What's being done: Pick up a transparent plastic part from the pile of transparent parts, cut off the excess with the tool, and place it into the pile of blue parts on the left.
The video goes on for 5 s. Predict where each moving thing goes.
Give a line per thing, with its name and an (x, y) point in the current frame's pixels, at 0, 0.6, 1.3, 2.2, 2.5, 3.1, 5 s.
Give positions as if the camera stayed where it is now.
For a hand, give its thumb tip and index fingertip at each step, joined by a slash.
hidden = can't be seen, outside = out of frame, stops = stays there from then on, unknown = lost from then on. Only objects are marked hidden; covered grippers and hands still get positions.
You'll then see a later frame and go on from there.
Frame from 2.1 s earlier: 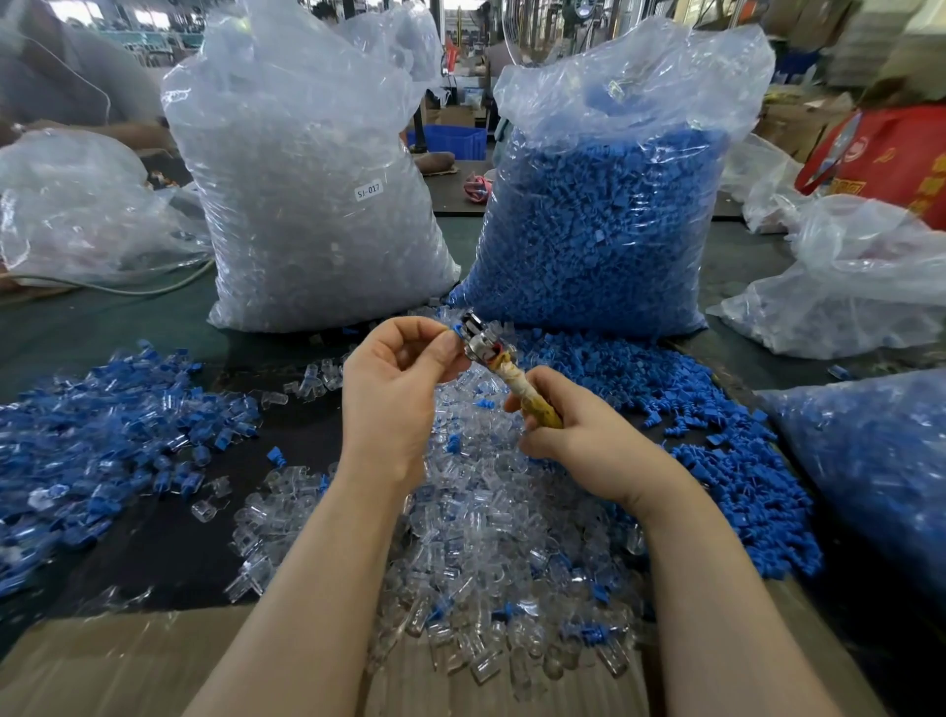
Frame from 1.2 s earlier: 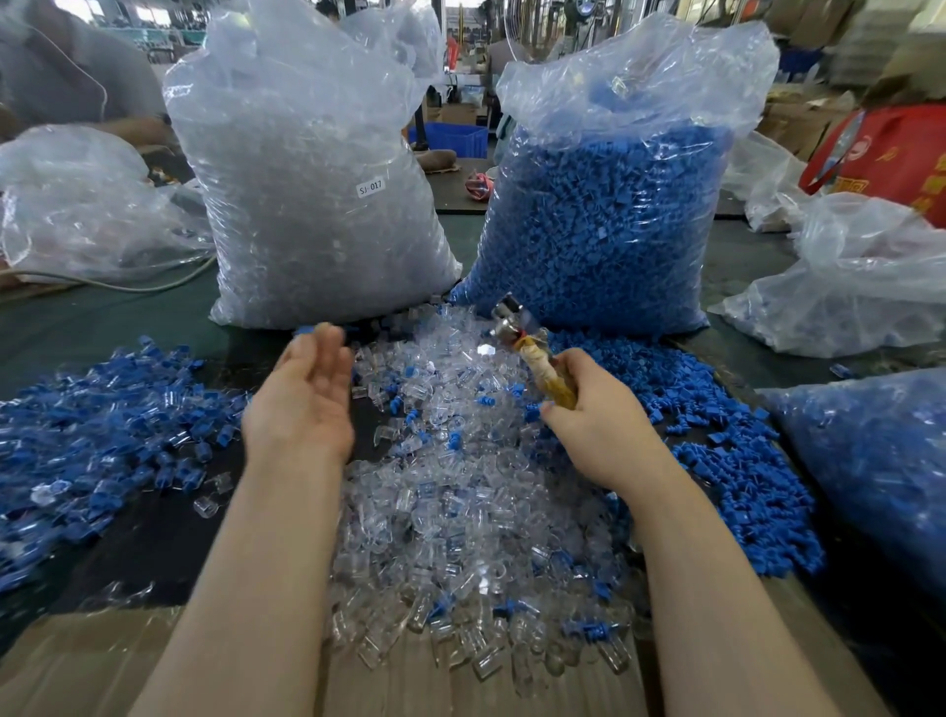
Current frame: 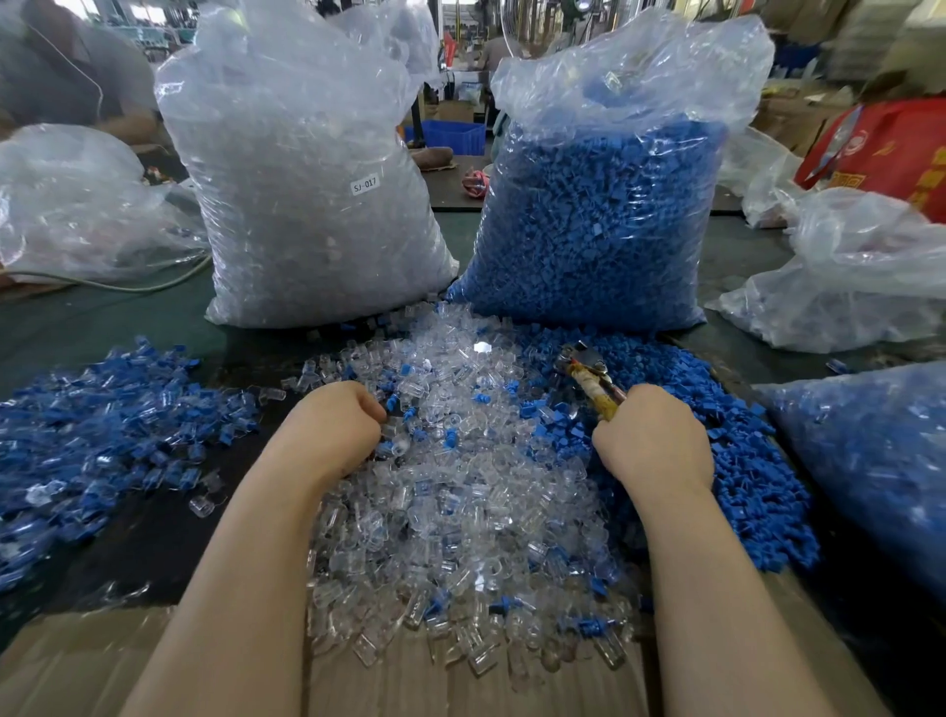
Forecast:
cutting pliers with taped yellow handle: (594, 389) (578, 396) (596, 323) (546, 311) (538, 310) (517, 361) (581, 390)
small clear plastic part: hidden (390, 419) (460, 362) (499, 355) (498, 352) (471, 336) (192, 368)
small blue plastic insert: hidden hidden hidden (504, 348) (507, 348) (474, 332) (188, 365)
left hand: (356, 435)/(387, 420) (389, 415)/(386, 410) (457, 361)/(455, 367) (502, 361)/(494, 358) (502, 361)/(498, 354) (465, 338)/(465, 334) (185, 373)/(188, 351)
right hand: (613, 426)/(627, 430) (591, 431)/(605, 435) (566, 358)/(563, 369) (512, 348)/(516, 356) (511, 351)/(514, 360) (513, 423)/(514, 403) (599, 427)/(611, 422)

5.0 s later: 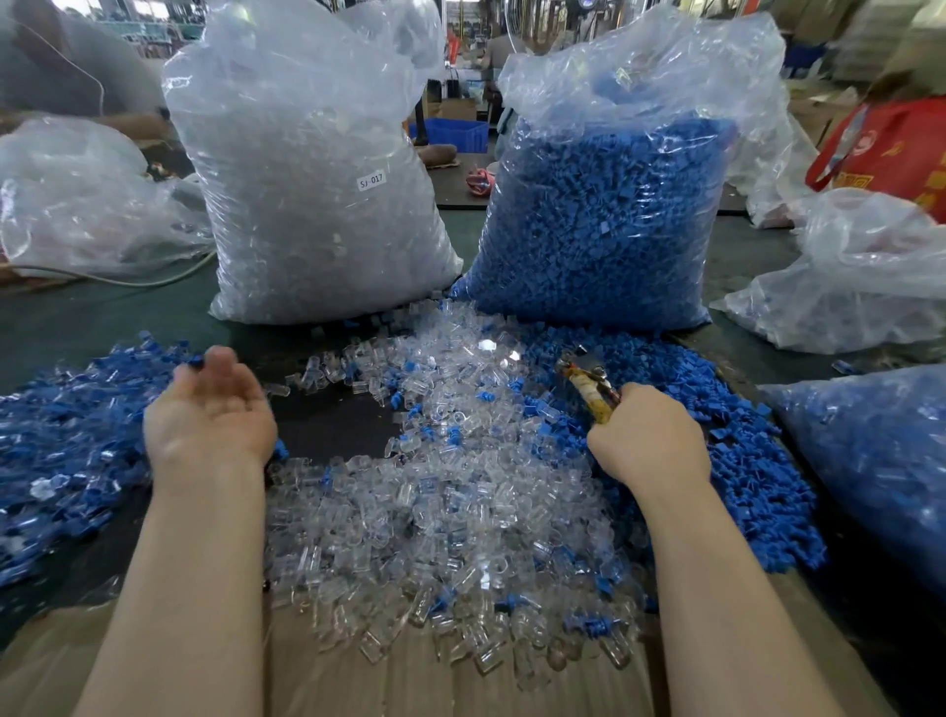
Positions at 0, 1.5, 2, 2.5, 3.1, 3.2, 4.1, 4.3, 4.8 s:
cutting pliers with taped yellow handle: (587, 389) (588, 317) (558, 314) (562, 309) (543, 309) (540, 309) (522, 367) (525, 369) (569, 358)
small clear plastic part: hidden (466, 350) (491, 350) (500, 351) (503, 344) (503, 343) (475, 334) (477, 334) (259, 346)
small blue plastic insert: hidden hidden (515, 355) (516, 347) (511, 341) (509, 340) (479, 331) (482, 331) (254, 345)
left hand: (193, 368)/(196, 346) (457, 350)/(467, 343) (489, 370)/(485, 348) (502, 358)/(497, 351) (509, 351)/(505, 340) (508, 349)/(500, 341) (471, 337)/(474, 331) (474, 338)/(477, 331) (267, 352)/(270, 343)
right hand: (604, 427)/(617, 421) (546, 359)/(554, 367) (519, 353)/(526, 359) (521, 347)/(531, 354) (517, 347)/(517, 352) (517, 348)/(513, 353) (537, 424)/(520, 410) (542, 423)/(526, 417) (572, 386)/(585, 405)

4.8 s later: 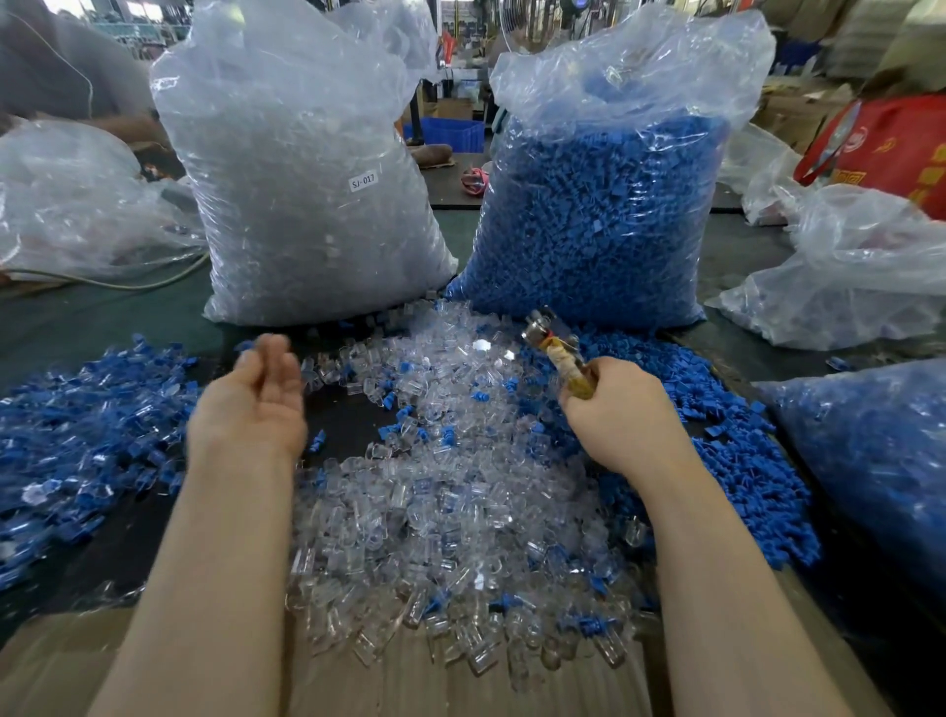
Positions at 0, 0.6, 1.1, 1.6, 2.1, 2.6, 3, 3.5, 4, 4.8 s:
cutting pliers with taped yellow handle: (562, 356) (570, 392) (578, 373) (572, 347) (592, 318) (581, 319) (572, 319) (568, 323) (571, 314) (547, 309)
small clear plastic part: hidden hidden hidden hidden hidden hidden hidden (494, 415) (486, 353) (488, 349)
small blue plastic insert: hidden hidden hidden hidden hidden hidden hidden hidden (526, 355) (501, 346)
left hand: (257, 353)/(261, 344) (309, 342)/(310, 340) (404, 440)/(396, 429) (410, 425)/(408, 419) (445, 380)/(425, 365) (465, 384)/(436, 379) (457, 388)/(455, 377) (499, 420)/(503, 395) (477, 354)/(487, 338) (483, 346)/(485, 348)
right hand: (565, 384)/(578, 403) (585, 429)/(597, 420) (591, 413)/(603, 407) (570, 377)/(583, 384) (559, 353)/(564, 361) (548, 350)/(556, 366) (541, 351)/(547, 365) (537, 357)/(542, 369) (533, 350)/(535, 358) (508, 346)/(520, 358)

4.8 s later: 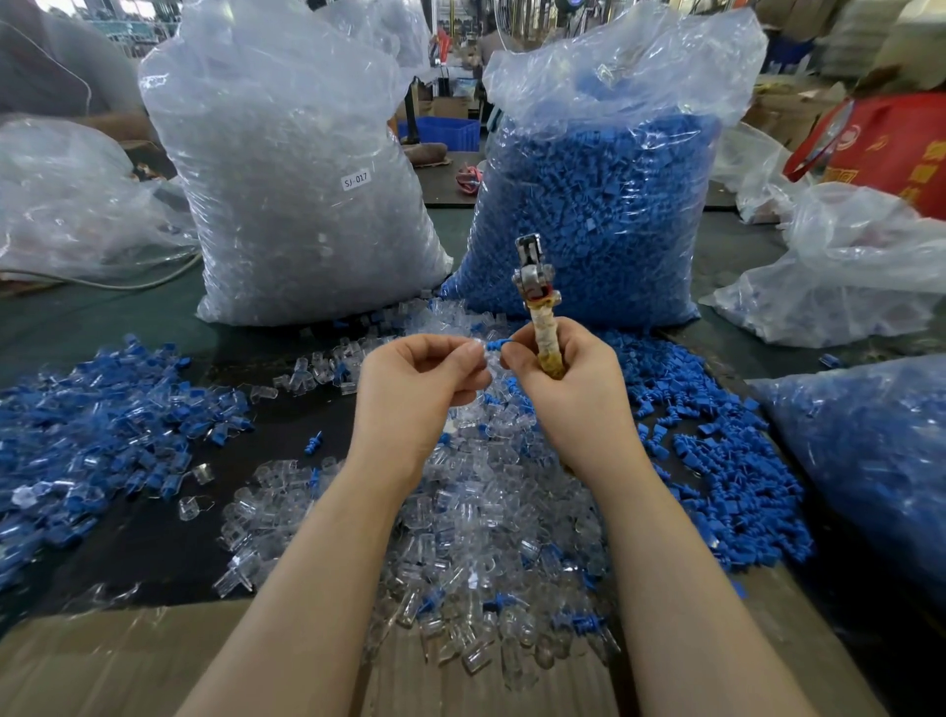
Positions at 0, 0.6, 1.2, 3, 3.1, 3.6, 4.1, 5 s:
cutting pliers with taped yellow handle: (541, 308) (534, 302) (518, 343) (582, 388) (578, 388) (565, 393) (570, 397) (561, 310)
small clear plastic part: (482, 347) (488, 338) (463, 328) hidden hidden hidden hidden hidden
small blue plastic insert: (495, 344) (496, 334) (466, 324) hidden hidden hidden hidden hidden
small clear plastic part: hidden hidden hidden hidden hidden hidden (402, 420) (489, 369)
left hand: (477, 345)/(479, 347) (490, 343)/(492, 335) (454, 329)/(457, 330) (262, 335)/(277, 324) (341, 348)/(346, 343) (384, 417)/(410, 393) (396, 415)/(407, 403) (488, 364)/(477, 359)
right hand: (502, 345)/(514, 356) (504, 336)/(505, 349) (497, 392)/(494, 383) (594, 424)/(610, 426) (589, 423)/(606, 426) (587, 426)/(597, 425) (592, 430)/(600, 432) (522, 350)/(531, 348)

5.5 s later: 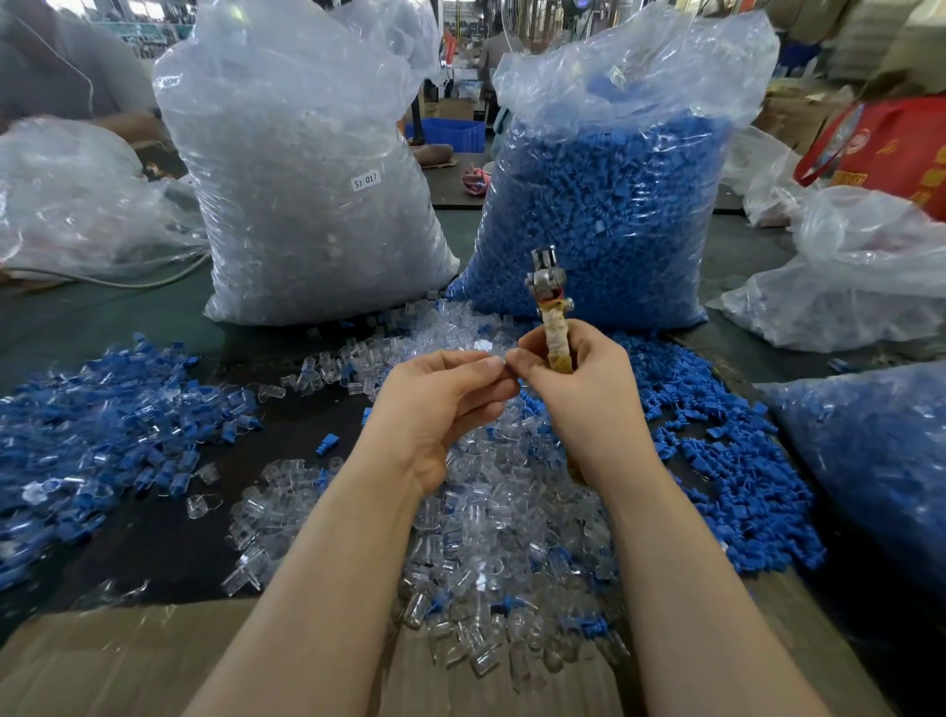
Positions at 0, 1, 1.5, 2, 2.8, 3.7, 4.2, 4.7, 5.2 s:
cutting pliers with taped yellow handle: (553, 312) (556, 309) (550, 309) (535, 311) (520, 362) (581, 375) (590, 390) (581, 397) (575, 394)
small clear plastic part: (501, 359) (490, 342) (499, 340) (486, 339) (475, 334) hidden hidden hidden hidden
small blue plastic insert: hidden (506, 339) (505, 334) (492, 335) (478, 331) hidden hidden hidden hidden
left hand: (504, 366)/(498, 359) (488, 348)/(486, 345) (504, 348)/(501, 343) (490, 340)/(486, 339) (469, 335)/(469, 330) unknown
right hand: (510, 350)/(520, 348) (522, 332)/(523, 342) (519, 330)/(520, 342) (509, 344)/(501, 347) (511, 404)/(502, 404) (588, 409)/(603, 413) (599, 428)/(620, 421) (592, 429)/(605, 424) (580, 420)/(595, 419)

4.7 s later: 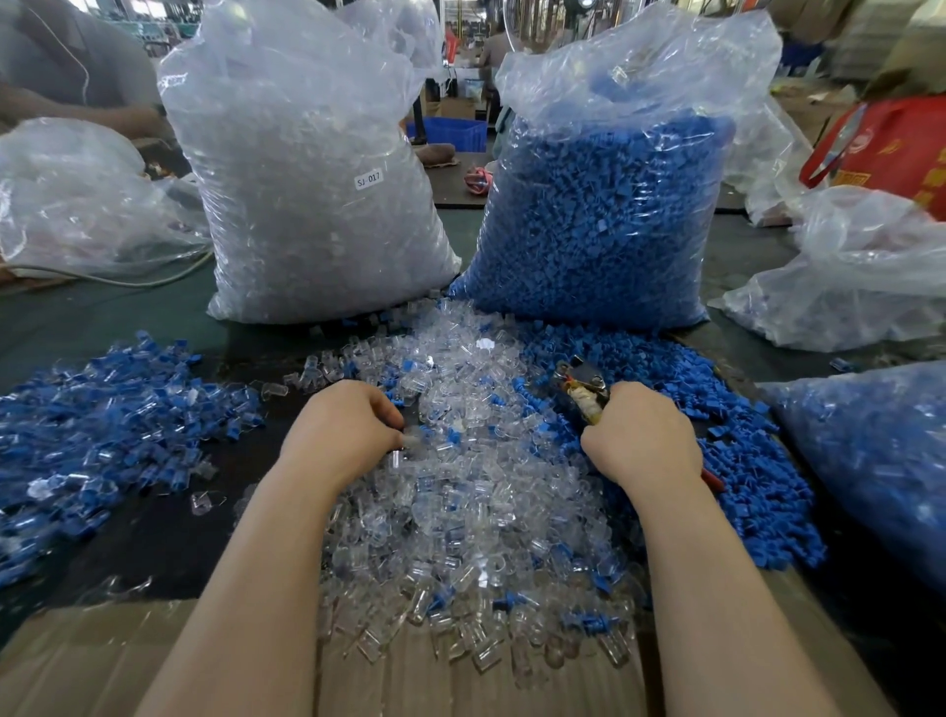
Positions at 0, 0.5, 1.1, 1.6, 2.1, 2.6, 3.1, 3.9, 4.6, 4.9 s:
cutting pliers with taped yellow handle: (584, 396) (578, 393) (573, 353) (579, 335) (560, 323) (557, 320) (540, 322) (527, 364) (589, 377) (577, 395)
small clear plastic part: hidden hidden hidden (472, 402) (491, 349) (502, 346) (496, 342) (482, 333) hidden hidden
small blue plastic insert: hidden hidden hidden hidden (512, 354) (512, 341) (502, 339) (487, 329) hidden hidden
left hand: (404, 436)/(400, 428) (440, 430)/(439, 410) (485, 401)/(505, 365) (472, 406)/(475, 387) (487, 363)/(485, 352) (506, 351)/(501, 347) (499, 343)/(496, 341) (477, 336)/(478, 331) unknown
right hand: (595, 428)/(608, 423) (583, 419)/(598, 418) (564, 379)/(573, 384) (558, 358)/(572, 372) (519, 353)/(528, 356) (522, 340)/(534, 350) (512, 355)/(506, 355) (534, 402)/(514, 402) (595, 419)/(609, 422) (588, 427)/(603, 424)

